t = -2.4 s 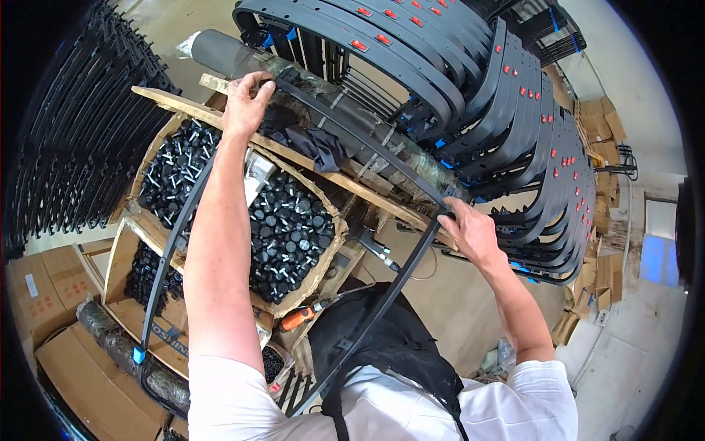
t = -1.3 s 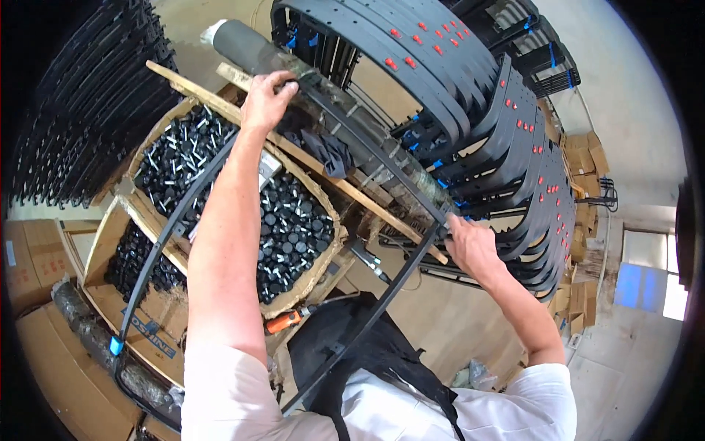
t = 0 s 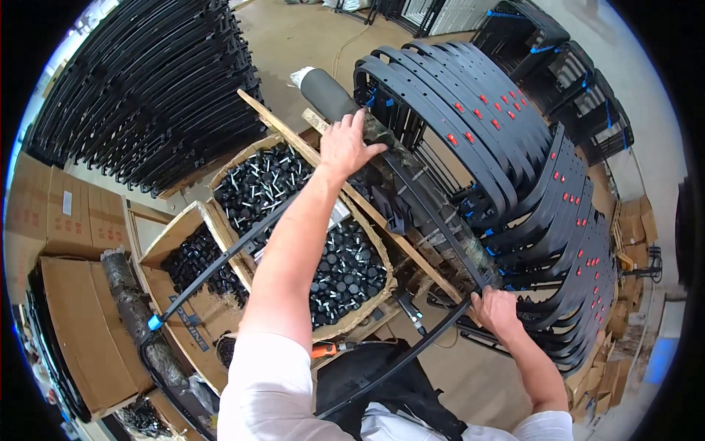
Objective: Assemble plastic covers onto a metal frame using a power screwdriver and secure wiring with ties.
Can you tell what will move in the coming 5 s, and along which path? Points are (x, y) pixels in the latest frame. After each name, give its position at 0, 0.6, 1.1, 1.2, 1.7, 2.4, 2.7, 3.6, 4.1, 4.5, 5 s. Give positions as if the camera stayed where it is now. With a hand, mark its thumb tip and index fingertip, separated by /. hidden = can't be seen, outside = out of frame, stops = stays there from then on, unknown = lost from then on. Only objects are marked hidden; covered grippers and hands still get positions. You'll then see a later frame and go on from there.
black metal frame with blue clips: (314, 295) (313, 307) (328, 302) (320, 301) (322, 298) (292, 324) (292, 324) (282, 319) (288, 314) (282, 314) (276, 320)
black threaded knob: hidden hidden hidden hidden (279, 161) (269, 356) (294, 371) (283, 409) (347, 402) (353, 401) (361, 392)
black threaded knob: hidden hidden hidden hidden hidden (271, 172) (225, 245) (231, 239) (214, 215) (215, 228) (217, 233)
left hand: (375, 141)/(354, 113) (377, 148)/(363, 143) (287, 183)/(281, 173) (284, 183)/(277, 173) (281, 180)/(280, 170) (272, 363)/(271, 348) (297, 381)/(292, 363) (289, 415)/(281, 399) (351, 410)/(346, 397) (356, 407)/(355, 394) (358, 399)/(362, 391)
right hand: (478, 297)/(490, 302) (478, 293)/(491, 297) (483, 293)/(494, 297) (481, 293)/(493, 296) (456, 267)/(469, 267) (274, 178)/(271, 173) (234, 248)/(222, 241) (226, 241)/(240, 222) (215, 219)/(219, 212) (214, 234)/(211, 223) (211, 243)/(226, 225)

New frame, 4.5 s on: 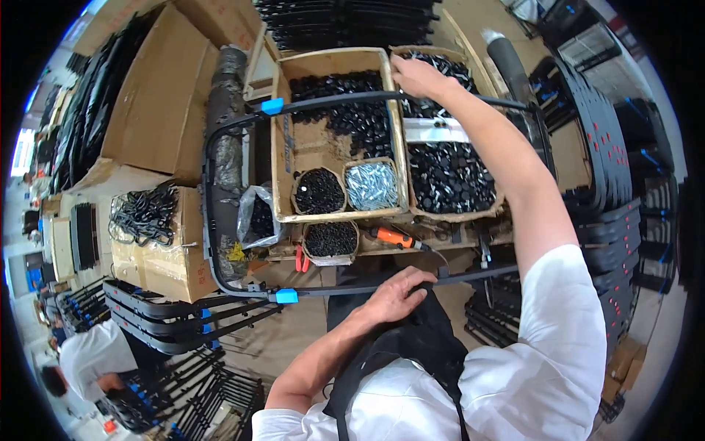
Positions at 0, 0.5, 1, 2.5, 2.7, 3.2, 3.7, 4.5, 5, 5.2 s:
black metal frame with blue clips: (369, 190) (358, 193) (360, 187) (374, 190) (374, 193) (371, 189) (366, 178) (344, 168) (372, 159) (376, 156)
black power cord: hidden hidden hidden hidden hidden hidden hidden hidden (142, 216) (153, 198)
black threaded knob: (425, 287) (433, 283) (441, 272) (444, 276) (435, 277) (447, 275) hidden hidden hidden hidden
black threaded knob: (397, 72) (398, 75) (407, 81) (427, 81) (417, 81) (418, 85) hidden hidden hidden hidden
left hand: (423, 295)/(432, 281) (426, 290)/(434, 283) (440, 285)/(442, 282) (445, 288)/(449, 278) (437, 290)/(438, 272) (444, 284)/(445, 280) (441, 283)/(443, 263) (298, 273)/(295, 262) (132, 224)/(139, 225) (145, 199)/(152, 206)
right hand: (394, 75)/(392, 67) (391, 77)/(406, 77) (399, 77)/(420, 76) (427, 80)/(429, 79) (419, 79)/(417, 77) (421, 83)/(424, 81) (408, 88)/(409, 75) (431, 277)/(441, 266) (456, 287)/(465, 269) (470, 276)/(476, 266)

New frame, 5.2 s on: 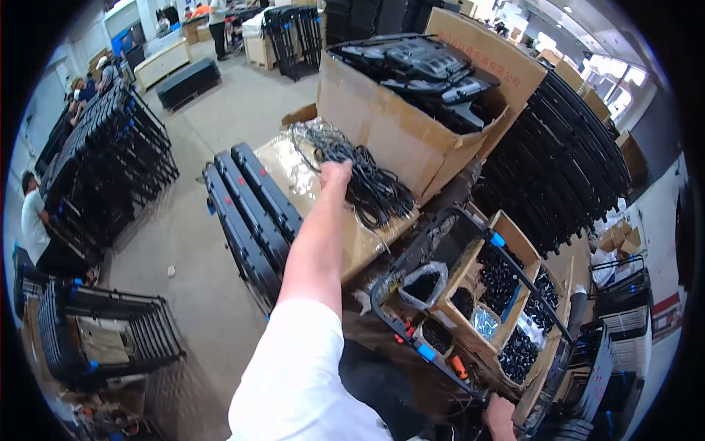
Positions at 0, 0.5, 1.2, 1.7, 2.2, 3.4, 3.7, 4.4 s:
black power cord: (350, 171) (334, 150) (361, 122) (471, 319) (460, 333) (433, 421) (417, 429) (407, 415)
left hand: (349, 163)/(336, 171) (330, 133)/(328, 133) (389, 145)/(392, 154) (460, 349)/(456, 339) (435, 389)/(439, 380) (409, 385)/(423, 358) (398, 401)/(408, 380) (391, 387)/(394, 380)
right hand: (488, 413)/(494, 409) (494, 398)/(496, 398) (490, 393)/(492, 395) (478, 396)/(489, 389) (475, 325)/(456, 326) (432, 436)/(422, 429) (418, 438)/(409, 431) (411, 421)/(398, 428)

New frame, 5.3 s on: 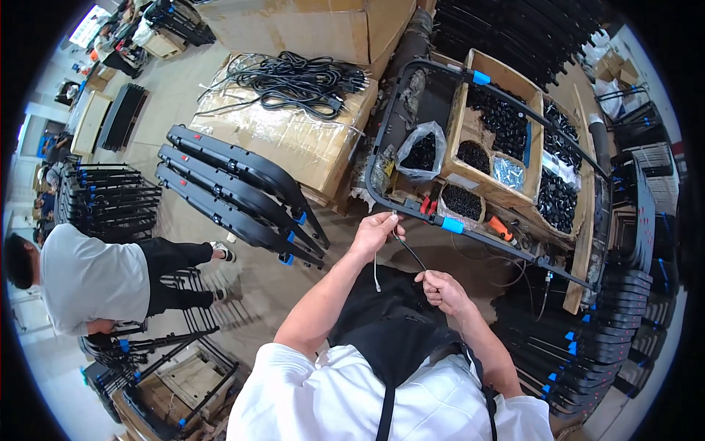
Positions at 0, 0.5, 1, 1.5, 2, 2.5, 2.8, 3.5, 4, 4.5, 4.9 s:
black power cord: (418, 260) (410, 263) (400, 255) (404, 257) (394, 268) (379, 257) (367, 257) (369, 239) (393, 205) stops
left hand: (396, 215)/(402, 220) (392, 216)/(397, 224) (375, 220)/(381, 220) (384, 225)/(391, 228) (391, 281)/(395, 284) (376, 281)/(381, 283) (362, 279)/(366, 283) (355, 267)/(360, 269) (384, 226)/(385, 228) (389, 220)/(392, 226) (388, 224)/(391, 230)
right hand: (428, 272)/(419, 282) (418, 275)/(409, 285) (407, 269)/(396, 277) (406, 267)/(392, 270) (403, 247)/(403, 245) (399, 190)/(396, 197) (395, 188)/(395, 198) (412, 154)/(407, 157) (399, 162)/(394, 161) (394, 174)/(389, 181) (416, 158)/(412, 162)

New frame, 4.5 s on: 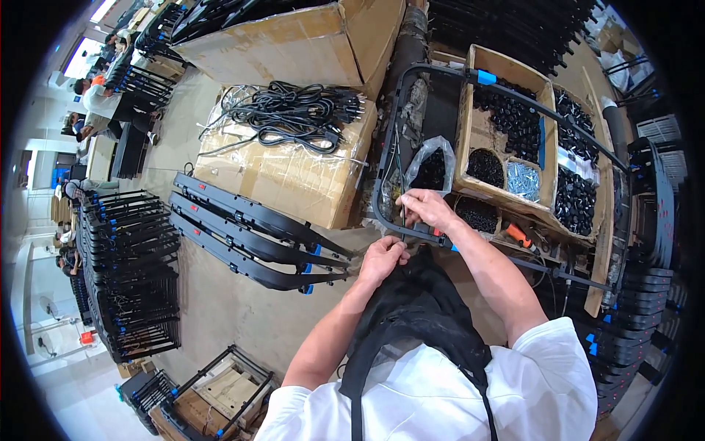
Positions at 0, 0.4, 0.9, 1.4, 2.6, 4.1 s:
black power cord: (402, 229) (405, 228) (399, 238) (407, 241) (411, 246) (401, 240)
small black cord clip: hidden hidden hidden (450, 168) (415, 248) (399, 238)
right hand: (403, 197)/(399, 203) (426, 175)/(423, 179) (435, 157)/(444, 160) (447, 160)/(444, 158) (418, 235)/(412, 236) (409, 243)/(408, 235)

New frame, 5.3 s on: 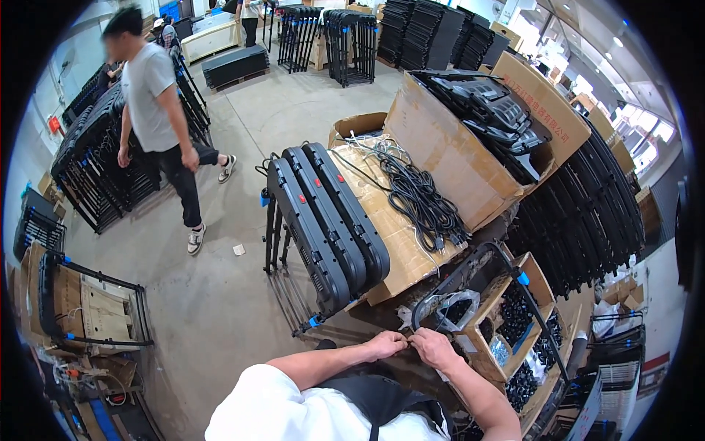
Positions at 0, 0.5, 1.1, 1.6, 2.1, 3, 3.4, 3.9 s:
red-handled pliers: (432, 347) (432, 347) (432, 347) (432, 347) (432, 347) (424, 342) (404, 363) (409, 374)
small black cord clip: (410, 341) (411, 339) (409, 343) (408, 344) (397, 347) stops
right hand: (415, 345)/(413, 341) (414, 346)/(415, 342) (413, 348)/(413, 346) (413, 347)/(415, 345) (416, 355)/(417, 345) (415, 343)/(418, 345) (397, 360)/(395, 363) (396, 382)/(413, 368)

